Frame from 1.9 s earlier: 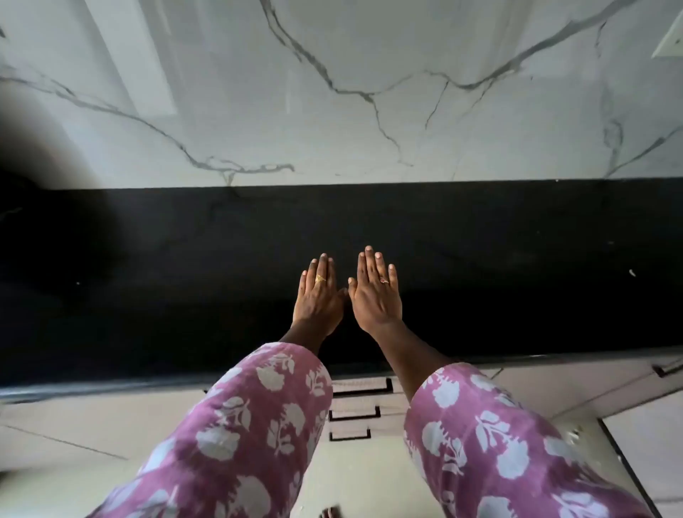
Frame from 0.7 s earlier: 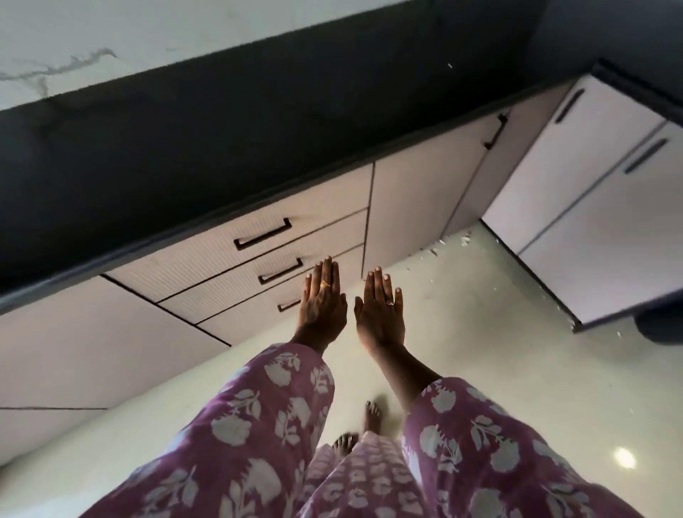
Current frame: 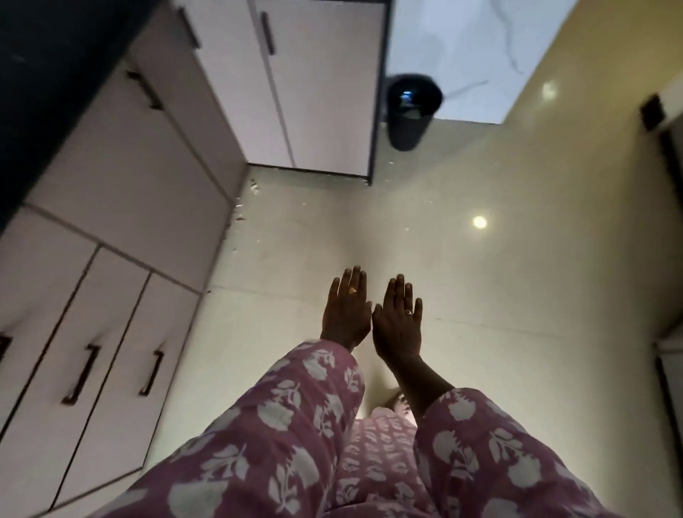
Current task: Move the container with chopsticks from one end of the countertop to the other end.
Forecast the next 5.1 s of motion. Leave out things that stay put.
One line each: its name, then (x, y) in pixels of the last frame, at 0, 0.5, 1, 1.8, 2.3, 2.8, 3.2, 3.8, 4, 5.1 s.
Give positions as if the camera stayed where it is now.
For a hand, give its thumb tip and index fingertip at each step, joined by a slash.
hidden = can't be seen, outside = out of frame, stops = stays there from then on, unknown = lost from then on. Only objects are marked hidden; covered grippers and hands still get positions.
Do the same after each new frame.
dark ribbed chopstick container: hidden hidden hidden outside outside outside outside outside outside (396, 303)
wooden chopstick with blue-patterned end: hidden hidden hidden outside outside outside outside outside outside (390, 346)
wooden chopstick with blue-patterned end: hidden hidden hidden hidden outside outside outside outside outside (379, 327)
left hand: (368, 312)/(357, 297) (526, 333)/(530, 303) outside outside outside outside outside outside outside (407, 332)/(386, 338)
right hand: (380, 305)/(397, 278) (570, 326)/(600, 316) outside outside outside outside outside outside outside (423, 267)/(410, 273)

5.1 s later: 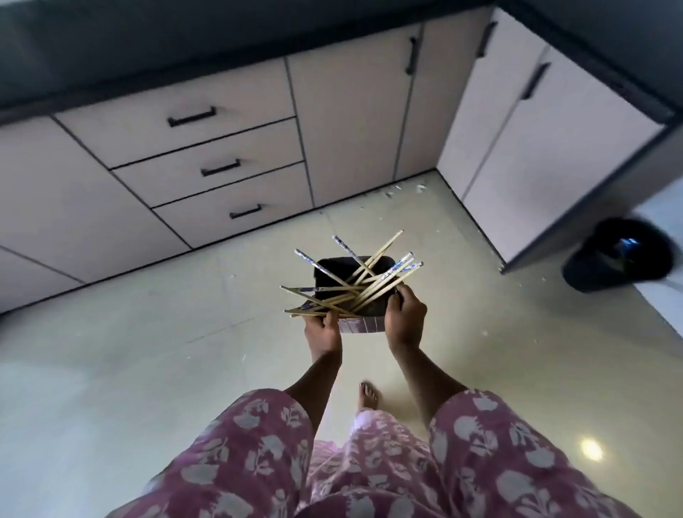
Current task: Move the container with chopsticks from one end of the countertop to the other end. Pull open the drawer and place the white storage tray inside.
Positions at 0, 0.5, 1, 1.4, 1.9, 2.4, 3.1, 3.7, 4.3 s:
dark ribbed chopstick container: (356, 296) (268, 187) (179, 67) (146, 21) (145, 5) stops
wooden chopstick with blue-patterned end: (313, 299) (219, 191) (110, 45) outside outside stops
wooden chopstick with blue-patterned end: (326, 288) (238, 181) (140, 47) outside outside stops
left hand: (336, 314)/(327, 309) (244, 201)/(239, 204) (148, 68)/(142, 67) (109, 6)/(102, 9) outside outside (144, 62)/(151, 57) (186, 110)/(189, 103) (202, 138)/(201, 139)
right hand: (398, 296)/(389, 293) (301, 174)/(295, 170) (206, 41)/(207, 40) outside outside outside (192, 85)/(183, 72) (202, 127)/(203, 129) (206, 136)/(204, 129)

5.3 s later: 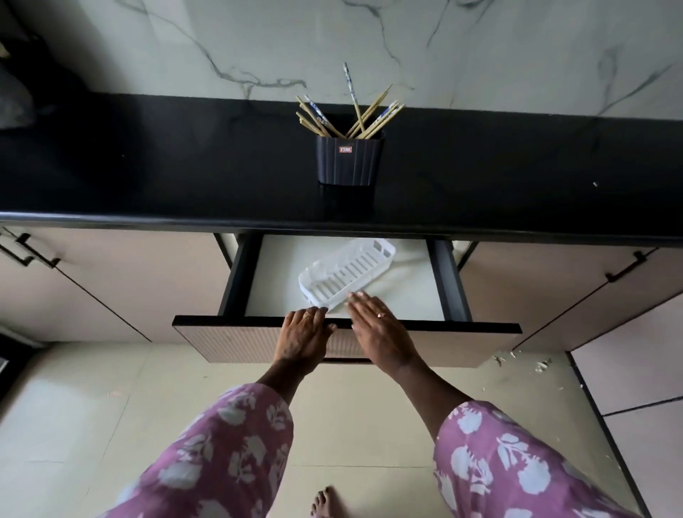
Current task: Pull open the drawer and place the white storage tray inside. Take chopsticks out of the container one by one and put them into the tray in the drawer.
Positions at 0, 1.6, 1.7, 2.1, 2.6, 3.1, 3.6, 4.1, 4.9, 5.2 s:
dark ribbed chopstick container: (350, 154) (350, 154) (350, 154) (350, 154) (350, 154) (350, 154) (350, 154) (349, 157) (380, 159) (377, 158)
top drawer with black handle: (346, 340) (348, 411) stops
white slotted storage tray: (347, 272) (346, 310) (347, 307) (346, 299) (347, 311) (349, 318) stops
wooden chopstick with blue-patterned end: (314, 116) (314, 116) (314, 116) (314, 116) (314, 116) (314, 116) (314, 116) (314, 117) (344, 115) (344, 115)
wooden chopstick with blue-patterned end: (328, 125) (328, 125) (328, 125) (328, 125) (328, 125) (328, 125) (328, 125) (333, 130) (360, 134) (358, 132)
right hand: (359, 325)/(351, 310) (389, 281)/(396, 280) (390, 282)/(394, 283) (404, 293)/(403, 293) (406, 324)/(407, 326) (411, 329)/(409, 331) (405, 263)/(406, 266) (384, 132)/(398, 141) (412, 135)/(413, 148) (404, 121)/(407, 125)

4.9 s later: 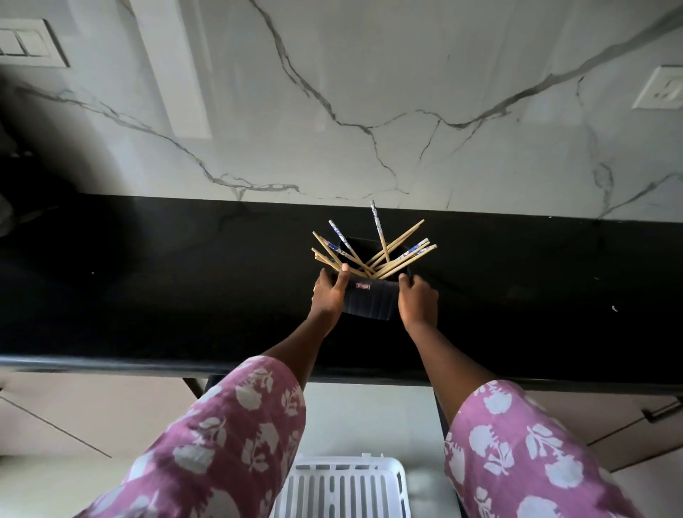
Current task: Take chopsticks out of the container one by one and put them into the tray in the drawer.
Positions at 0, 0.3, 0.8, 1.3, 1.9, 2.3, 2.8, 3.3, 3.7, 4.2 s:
wooden chopstick with blue-patterned end: (329, 251) (329, 251) (327, 248) (339, 246) (336, 290) (320, 459) (327, 481) (348, 479) (342, 472) hidden
left hand: (347, 263)/(338, 270) (292, 323)/(258, 310) (296, 371)/(263, 316) (296, 374)/(261, 316) (288, 350)/(259, 317) (292, 370)/(262, 315) stops
right hand: (405, 273)/(407, 282) (396, 261)/(399, 262) (328, 266)/(333, 259) (341, 249)/(340, 246) (330, 276)/(331, 274) (304, 476)/(295, 476) outside (327, 488)/(319, 488) (331, 512)/(322, 502) unknown

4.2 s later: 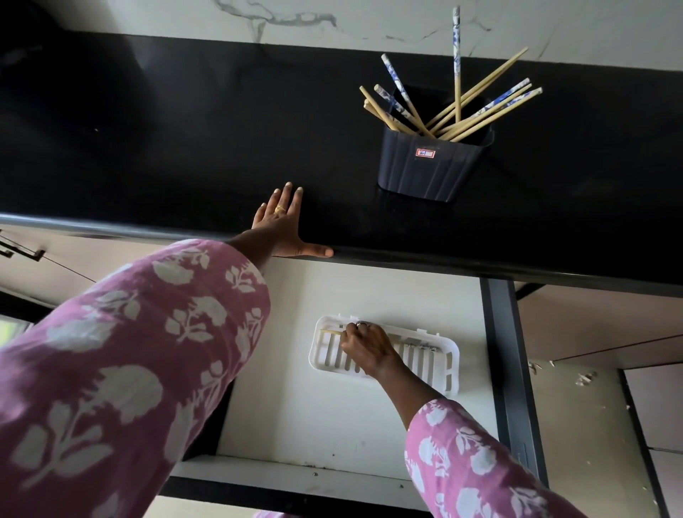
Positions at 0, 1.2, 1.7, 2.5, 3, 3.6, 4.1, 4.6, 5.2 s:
wooden chopstick with blue-patterned end: (380, 110) (384, 116) (414, 66) (391, 241) (378, 348) (381, 347) (372, 352) stops
wooden chopstick with blue-patterned end: (403, 111) (403, 111) (403, 111) (403, 111) (403, 111) (403, 111) (403, 111) (405, 116) (403, 82)

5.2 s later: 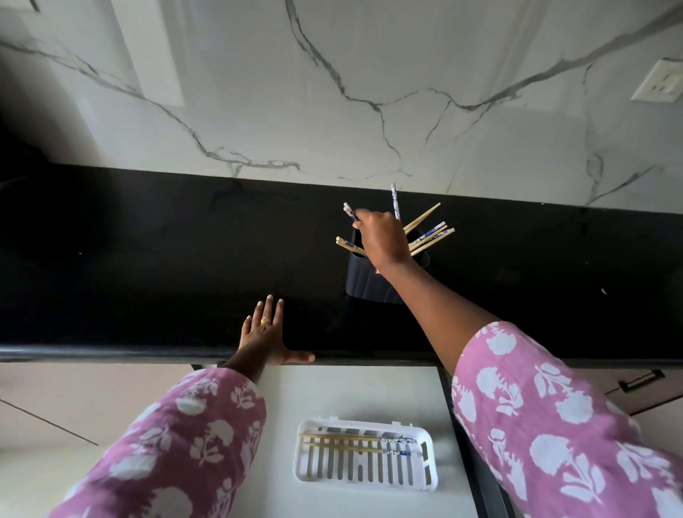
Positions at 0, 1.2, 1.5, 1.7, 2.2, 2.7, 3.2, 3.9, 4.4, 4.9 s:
wooden chopstick with blue-patterned end: (361, 222) (385, 240) (383, 260) (376, 308) (359, 425) (358, 442) stops
wooden chopstick with blue-patterned end: (352, 247) (352, 247) (352, 247) (352, 247) (352, 247) (352, 247) (352, 247) (352, 247) (353, 247) (381, 224)
left hand: (315, 357)/(277, 296) (369, 208)/(380, 207) (371, 235)/(388, 235) (367, 260)/(374, 269) (310, 338)/(278, 316) (317, 346)/(283, 315) (319, 347)/(283, 313) (318, 342)/(284, 325) (316, 341)/(283, 318) (317, 343)/(282, 313)
right hand: (359, 219)/(358, 217) (417, 284)/(413, 294) (389, 283)/(387, 273) (374, 313)/(375, 302) (364, 428)/(356, 426) (365, 452)/(360, 455) (374, 449)/(359, 443) (388, 296)/(378, 286) (344, 242)/(336, 231) (369, 213)/(364, 206)

